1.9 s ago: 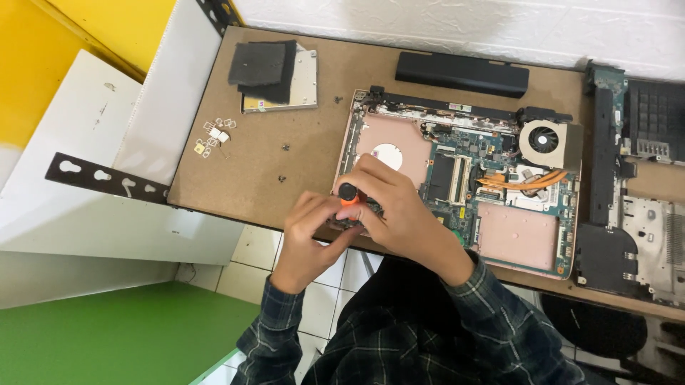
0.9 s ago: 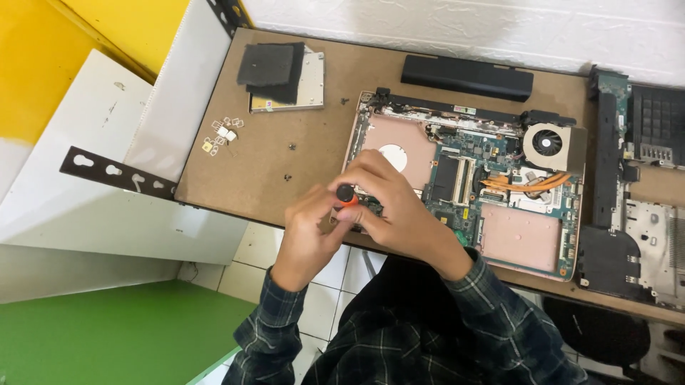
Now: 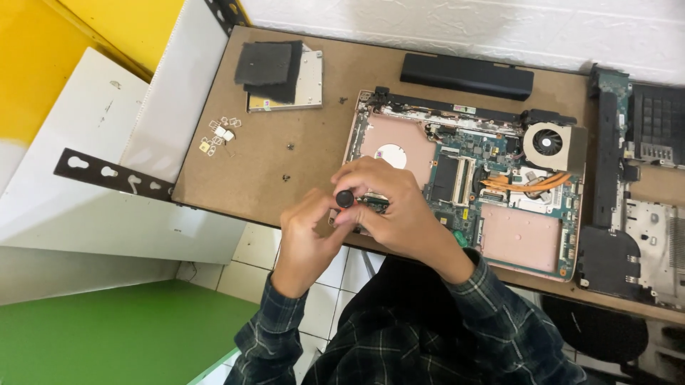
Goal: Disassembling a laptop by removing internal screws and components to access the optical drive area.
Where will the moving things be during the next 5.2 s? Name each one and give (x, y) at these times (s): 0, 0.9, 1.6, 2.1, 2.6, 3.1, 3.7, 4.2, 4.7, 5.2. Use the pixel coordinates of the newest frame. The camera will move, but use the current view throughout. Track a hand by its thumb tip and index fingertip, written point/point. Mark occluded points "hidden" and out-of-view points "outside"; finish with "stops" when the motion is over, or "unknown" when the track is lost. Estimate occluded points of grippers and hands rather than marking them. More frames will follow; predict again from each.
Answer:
left hand: (358, 212)/(354, 210) (360, 210)/(354, 209) (361, 211)/(361, 206) (367, 211)/(366, 204) (362, 218)/(362, 206) (368, 210)/(361, 211) (373, 220)/(361, 201) (362, 216)/(363, 206) (364, 213)/(360, 207) (360, 208)/(357, 207)
right hand: (332, 217)/(331, 197) (331, 225)/(324, 195) (340, 219)/(319, 197) (343, 215)/(319, 195) (342, 215)/(320, 201) (341, 212)/(325, 204) (343, 213)/(324, 194) (346, 210)/(325, 202) (341, 207)/(320, 204) (334, 211)/(315, 198)

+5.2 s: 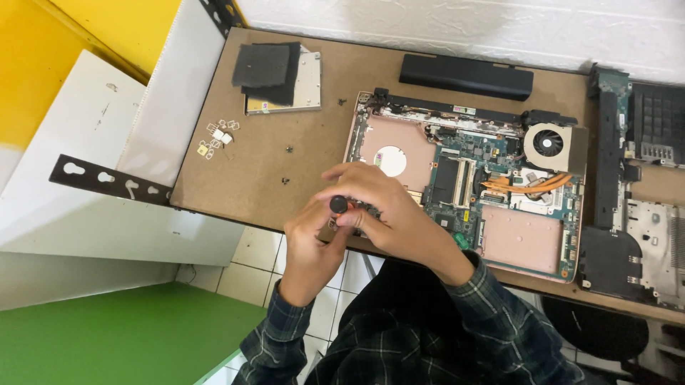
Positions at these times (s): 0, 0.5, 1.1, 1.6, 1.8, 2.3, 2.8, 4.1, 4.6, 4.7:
orange and black screwdriver: (338, 207) (343, 209) (345, 209) (345, 207) (346, 204) (358, 205) (353, 207) stops
left hand: (360, 211)/(358, 210) (362, 213)/(355, 216) (366, 216)/(355, 217) (367, 212)/(355, 219) (364, 214)/(357, 219) (370, 213)/(362, 218) (367, 214)/(356, 222) stops
right hand: (334, 216)/(315, 203) (337, 217)/(325, 211) (340, 222)/(335, 209) (342, 209)/(328, 208) (344, 212)/(337, 202) (352, 221)/(335, 199) (346, 221)/(337, 216) (341, 221)/(334, 217) (343, 214)/(331, 212) (343, 214)/(334, 210)

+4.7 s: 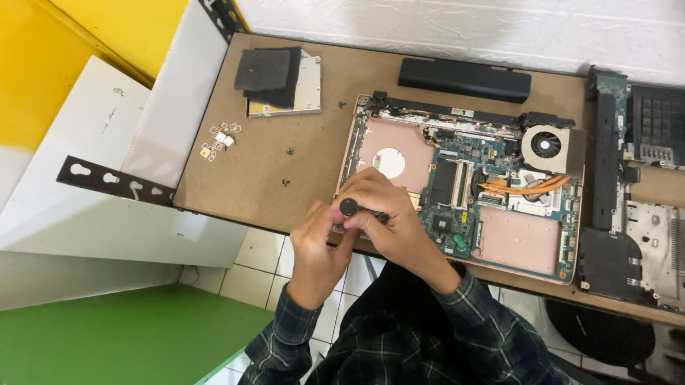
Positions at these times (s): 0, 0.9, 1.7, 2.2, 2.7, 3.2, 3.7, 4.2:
orange and black screwdriver: (348, 209) (342, 213) (283, 181) (295, 181) (298, 179) stops
left hand: (359, 216)/(351, 226) (356, 219)/(350, 225) (296, 180)/(298, 185) (307, 179)/(306, 181) stops
right hand: (338, 215)/(330, 211) (335, 223)/(326, 215) (576, 155)/(579, 139) (564, 157)/(560, 153) (554, 158)/(561, 138) (565, 154)/(567, 143) (631, 256)/(641, 237) unknown

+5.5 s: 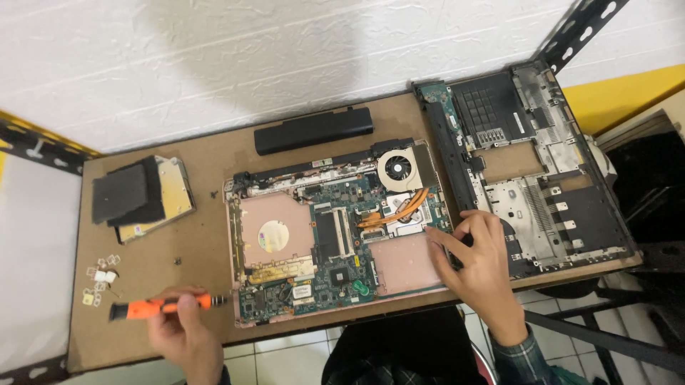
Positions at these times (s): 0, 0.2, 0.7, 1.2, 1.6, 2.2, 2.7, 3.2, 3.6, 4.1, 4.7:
orange and black screwdriver: (166, 306) (263, 278) (399, 221) (399, 218) (397, 216) (398, 170) (397, 173) (389, 164) (379, 144) (371, 140) (368, 139)
left hand: (186, 295)/(190, 296) (276, 279)/(293, 277) (392, 244)/(381, 210) (394, 243)/(384, 208) (391, 242)/(384, 209) (391, 196)/(392, 160) (394, 195)/(392, 154) (388, 192)/(385, 145) (375, 170)/(375, 183) (373, 166)/(374, 176) (376, 168)/(374, 165)
right hand: (430, 242)/(428, 228) (429, 244)/(427, 228) (432, 242)/(430, 236) (433, 241)/(429, 232) (434, 239)/(430, 226) (434, 243)/(430, 227) (435, 244)/(431, 229) (440, 242)/(434, 227) (418, 194)/(430, 167) (413, 183)/(430, 157) (421, 186)/(432, 144)

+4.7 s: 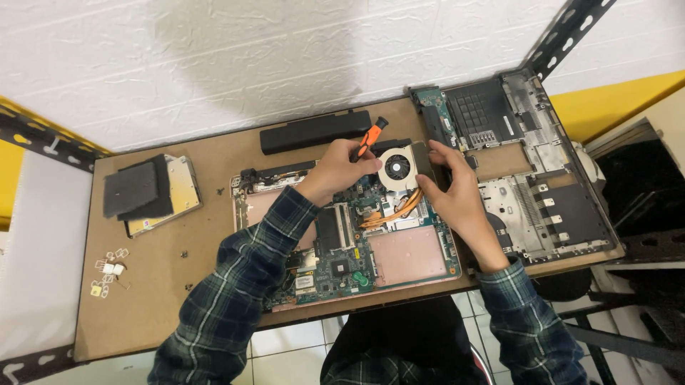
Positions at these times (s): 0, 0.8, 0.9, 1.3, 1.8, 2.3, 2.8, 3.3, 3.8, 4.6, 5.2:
orange and black screwdriver: (370, 138) (368, 137) (373, 138) (381, 139) (384, 142) (383, 140) (375, 170) (379, 175) (383, 173) (390, 189) (387, 161)
left hand: (378, 165)/(376, 163) (380, 162)/(379, 156) (380, 161)/(380, 155) (384, 164)/(380, 157) (384, 166)/(376, 153) (382, 163)/(379, 150) (365, 189)/(369, 183) (365, 192)/(368, 188) (370, 196)/(370, 190) (376, 202)/(371, 191) (387, 188)/(383, 155)
right hand: (419, 182)/(430, 144) (420, 175)/(437, 136) (421, 175)/(438, 135) (424, 170)/(445, 132) (423, 170)/(445, 132) (423, 169)/(443, 134) (426, 170)/(442, 134) (426, 170)/(443, 134) (425, 170)/(442, 134) (426, 170)/(443, 135) (411, 179)/(420, 154)

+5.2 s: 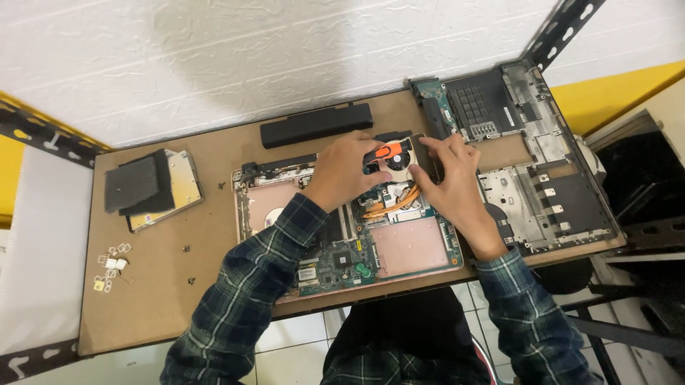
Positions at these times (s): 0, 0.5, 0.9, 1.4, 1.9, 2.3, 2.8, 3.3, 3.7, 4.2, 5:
orange and black screwdriver: (386, 151) (386, 152) (375, 185) (376, 210) (368, 208) stops
left hand: (387, 179)/(382, 145) (384, 176)/(381, 149) (373, 200)/(368, 188) (364, 223)/(366, 206) (359, 222)/(361, 203) (361, 224)/(361, 203) (359, 218)/(361, 200) (353, 215)/(361, 203) (356, 214)/(362, 201) (366, 226)/(362, 199) (361, 228)/(362, 202)
right hand: (410, 168)/(420, 144) (410, 176)/(418, 144) (408, 180)/(413, 152) (405, 241)/(401, 227) (400, 238)/(388, 227) (400, 241)/(388, 227) (398, 240)/(389, 228) (397, 239)/(388, 226) (398, 240)/(387, 222) (402, 235)/(404, 204) (401, 234)/(397, 212)

